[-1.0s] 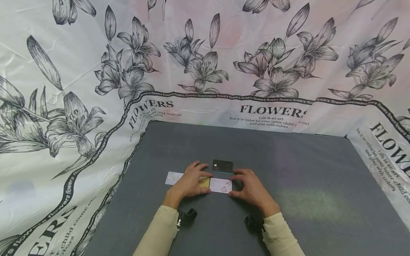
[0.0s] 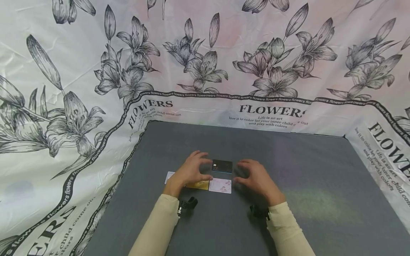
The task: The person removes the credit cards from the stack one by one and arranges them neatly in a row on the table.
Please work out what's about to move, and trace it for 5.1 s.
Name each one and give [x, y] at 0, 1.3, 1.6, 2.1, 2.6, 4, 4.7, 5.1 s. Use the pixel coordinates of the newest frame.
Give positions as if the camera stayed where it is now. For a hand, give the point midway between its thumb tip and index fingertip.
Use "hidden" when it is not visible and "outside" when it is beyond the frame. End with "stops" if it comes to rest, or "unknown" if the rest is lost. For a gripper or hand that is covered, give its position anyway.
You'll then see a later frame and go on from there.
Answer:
left hand: [215, 170] [219, 161] [219, 162] [219, 163] [218, 164] [218, 162] stops
right hand: [239, 171] [236, 162] [235, 163] [234, 165] [233, 165] [234, 164] [235, 162] [236, 162]

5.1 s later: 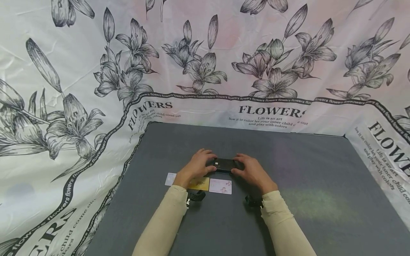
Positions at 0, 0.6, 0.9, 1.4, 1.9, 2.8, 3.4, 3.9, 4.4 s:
black credit card: [224, 165] [228, 165] [230, 165] [233, 167] [237, 168] [243, 174] [246, 179] [245, 184] [244, 187]

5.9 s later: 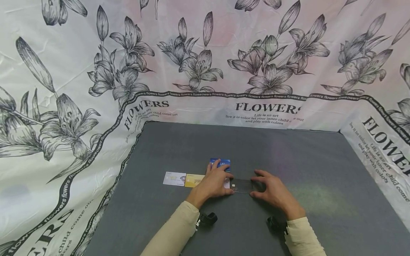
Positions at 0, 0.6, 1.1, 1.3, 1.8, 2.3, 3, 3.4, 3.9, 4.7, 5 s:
left hand: [237, 184] [235, 181] [229, 169] [226, 166] [218, 160] [213, 159] [213, 161] stops
right hand: [253, 185] [253, 180] [251, 170] [250, 168] [244, 164] [239, 162] [233, 162] stops

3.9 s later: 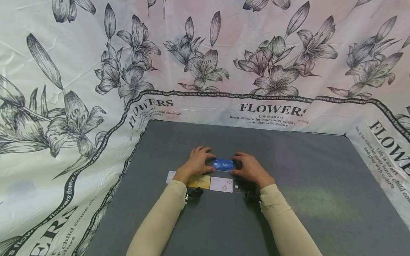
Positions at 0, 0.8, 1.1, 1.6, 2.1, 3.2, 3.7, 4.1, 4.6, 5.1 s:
dark blue VIP card: [224, 165] [224, 165] [223, 165] [224, 165] [227, 164] [241, 167] [246, 169] [251, 171] [258, 175] [263, 180]
left hand: [219, 163] [219, 163] [219, 163] [219, 163] [223, 163] [235, 164] [240, 167] [245, 169] [252, 173] [257, 177]
right hand: [234, 164] [234, 165] [234, 164] [235, 164] [239, 164] [253, 165] [258, 169] [263, 171] [269, 175] [274, 180]

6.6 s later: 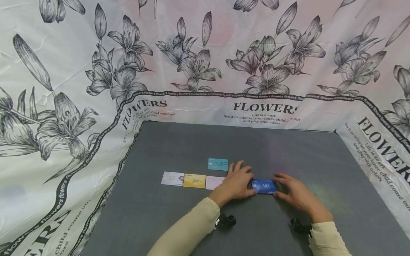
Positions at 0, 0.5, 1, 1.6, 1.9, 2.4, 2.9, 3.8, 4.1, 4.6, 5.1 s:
dark blue VIP card: [263, 186] [263, 187] [263, 186] [260, 184] [251, 184] stops
left hand: [258, 184] [258, 185] [258, 186] [258, 184] [255, 179] [247, 171] [234, 162] [215, 157] [212, 159] stops
right hand: [274, 186] [273, 187] [274, 187] [273, 187] [271, 182] [262, 171] [254, 164] [239, 159] [235, 160] [230, 162] [230, 163]

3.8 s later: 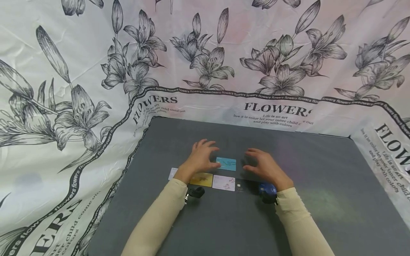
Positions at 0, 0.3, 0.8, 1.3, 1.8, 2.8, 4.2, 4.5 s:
teal VIP card: [226, 164] [226, 164] [226, 164] [227, 164] [227, 164] [229, 162] [240, 163] hidden
left hand: [223, 157] [221, 158] [221, 160] [221, 161] [222, 162] [223, 161] [234, 161] unknown
right hand: [248, 160] [244, 160] [239, 163] [238, 163] [237, 164] [239, 162] [251, 162] unknown

